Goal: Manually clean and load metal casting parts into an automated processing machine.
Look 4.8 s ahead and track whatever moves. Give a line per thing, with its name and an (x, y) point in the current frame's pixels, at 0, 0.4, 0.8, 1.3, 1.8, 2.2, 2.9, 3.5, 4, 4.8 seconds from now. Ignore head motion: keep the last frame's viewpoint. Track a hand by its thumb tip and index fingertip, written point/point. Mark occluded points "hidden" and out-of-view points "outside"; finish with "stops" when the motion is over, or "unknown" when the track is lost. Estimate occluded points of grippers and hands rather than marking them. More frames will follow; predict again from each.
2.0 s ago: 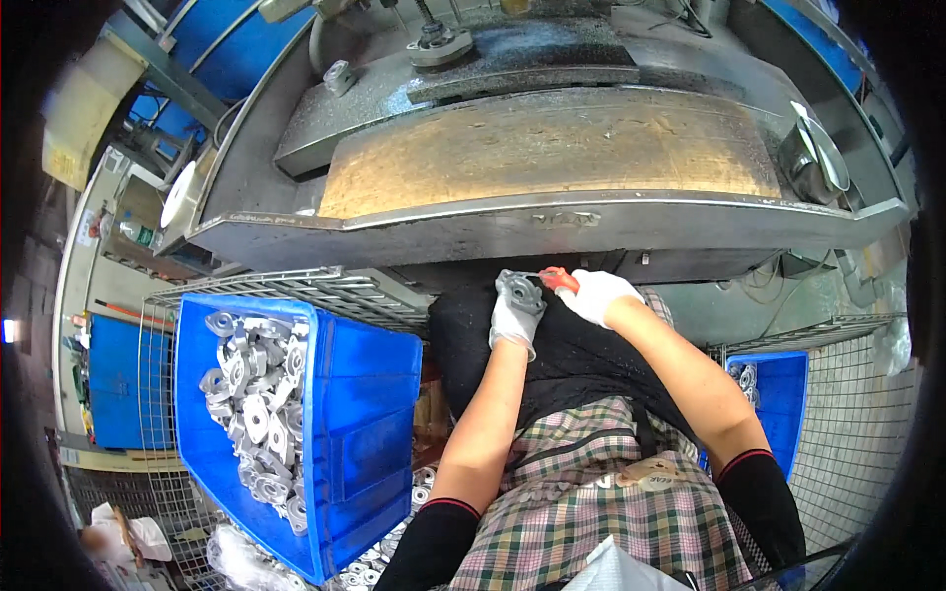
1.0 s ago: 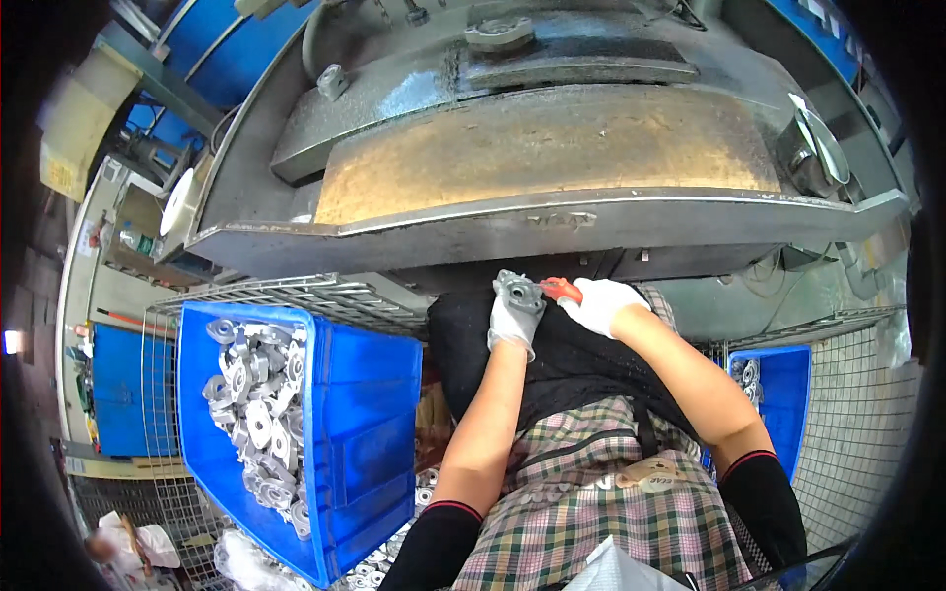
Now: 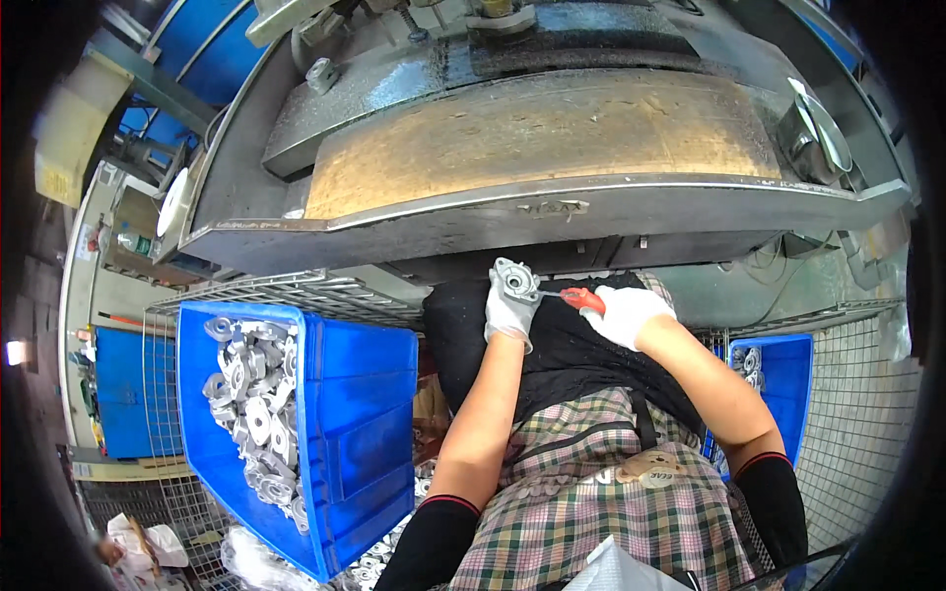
gray metal casting: (516, 281) (522, 281) (534, 263) (497, 144) (517, 128) (477, 73) (505, 142) (517, 139) stops
red air blow gun: (582, 300) (579, 287) (786, 260) (872, 299) (872, 308) stops
dark-handled brush: (809, 115) (809, 115) (809, 115) (809, 115) (809, 115) (823, 138) (847, 151) (856, 193) (739, 41) outside
left hand: (494, 274)/(518, 263) (497, 272)/(519, 261) (488, 237)/(535, 225) (517, 153)/(505, 119) (529, 139)/(517, 88) (501, 108)/(489, 47) (521, 155)/(512, 122) (534, 151)/(516, 120) stops
right hand: (592, 312)/(610, 308) (583, 302)/(601, 298) (766, 279)/(770, 249) (862, 296)/(869, 299) (865, 241)/(876, 233) (818, 179)/(834, 146) (862, 154)/(861, 154) (877, 231)/(877, 219) (788, 55)/(780, 51) outside

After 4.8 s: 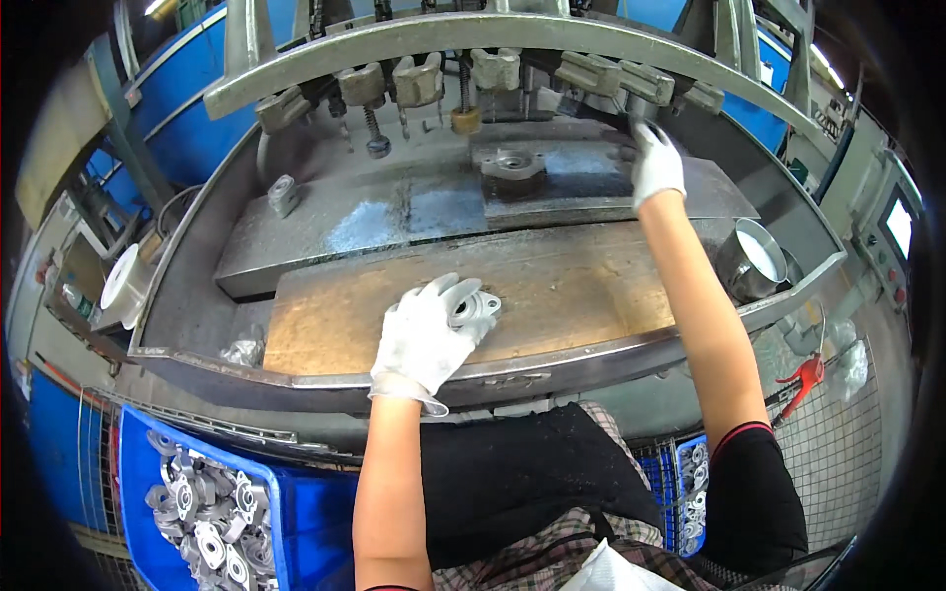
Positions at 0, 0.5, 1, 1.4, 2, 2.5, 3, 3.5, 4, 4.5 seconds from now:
gray metal casting: (470, 307) (473, 305) (476, 304) (478, 307) (479, 305) (477, 305) (460, 306) (488, 301) (490, 251) (474, 298)
dark-handled brush: (591, 114) (564, 124) (562, 148) hidden hidden hidden (748, 228) (750, 240) stops
left hand: (484, 319)/(471, 285) (487, 319)/(471, 285) (491, 317)/(474, 282) (492, 317)/(477, 284) (494, 310)/(480, 286) (494, 320)/(475, 282) (476, 328)/(462, 285) (499, 318)/(504, 268) (506, 287)/(490, 218) (493, 323)/(467, 274)
right hand: (637, 116)/(627, 116) (610, 125)/(604, 126) (563, 143)/(574, 144) (549, 164)/(545, 168) (480, 179)/(493, 180) (435, 185)/(446, 185) (752, 257)/(758, 237) (786, 292)/(792, 272) (831, 345)/(833, 331) (794, 374)/(794, 368)

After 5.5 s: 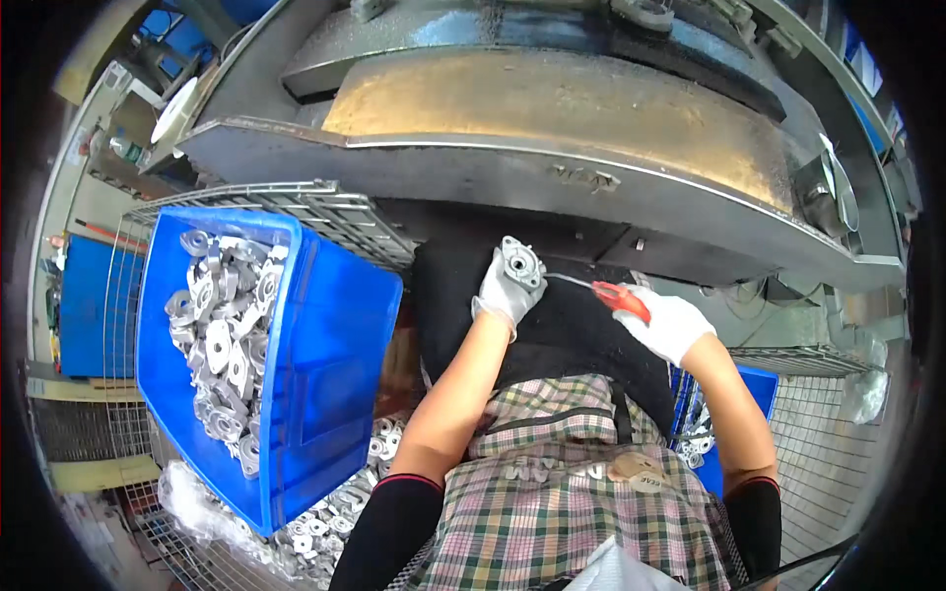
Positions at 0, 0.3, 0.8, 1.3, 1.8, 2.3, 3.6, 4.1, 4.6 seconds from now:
red air blow gun: (619, 298) (593, 298) (582, 292) (587, 288) (590, 287) (590, 286) (559, 257) (565, 255) (572, 255)
right hand: (621, 317)/(628, 291) (599, 314)/(608, 297) (591, 310)/(603, 296) (597, 306)/(611, 294) (599, 303)/(614, 293) (601, 303)/(615, 294) (567, 272)/(584, 264) (573, 270)/(589, 264) (580, 269)/(595, 263)

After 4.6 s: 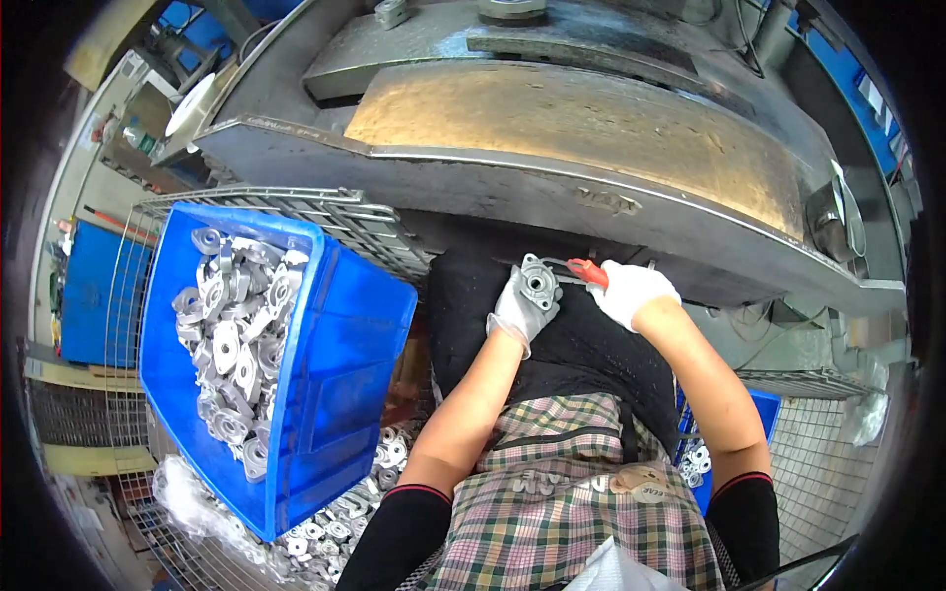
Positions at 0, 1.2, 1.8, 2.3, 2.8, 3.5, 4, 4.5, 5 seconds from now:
gray metal casting: (538, 282) (534, 282) (567, 286) (691, 360) (720, 445) hidden hidden hidden hidden
red air blow gun: (588, 273) (599, 334) (873, 351) (835, 366) stops
gray metal casting: (511, 4) (511, 4) (511, 4) (511, 4) (511, 4) (511, 4) (511, 4) (507, 12) (594, 49)
gray metal casting: hidden hidden hidden hidden hidden hidden (202, 288) (154, 259) (336, 34)
left hand: (513, 265)/(546, 264) (511, 264)/(543, 266) (541, 260)/(580, 271) (701, 344)/(699, 335) (633, 359)/(639, 325) (220, 254)/(220, 249) (218, 303)/(204, 293) (167, 271)/(156, 271) (326, 85)/(324, 67)
right hand: (596, 288)/(611, 283) (607, 350)/(623, 344) (858, 345)/(864, 340) (752, 387)/(775, 366) (709, 454)/(721, 454) (709, 340)/(706, 324) (635, 170)/(623, 159) (527, 15)/(523, 6) (624, 70)/(620, 62)

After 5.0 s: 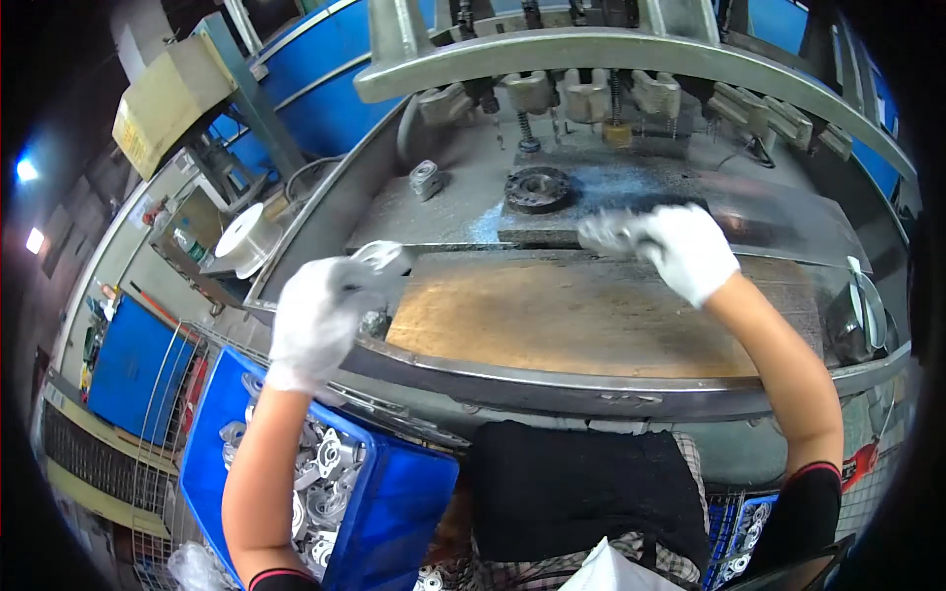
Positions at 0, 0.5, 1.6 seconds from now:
gray metal casting: (613, 232) (698, 331) (697, 343)
gray metal casting: (370, 267) (547, 177) (556, 185)
left hand: (366, 300)/(362, 280) (526, 198)/(521, 189) (650, 390)/(624, 328)
right hand: (643, 251)/(639, 242) (722, 357)/(720, 343) (713, 378)/(718, 369)

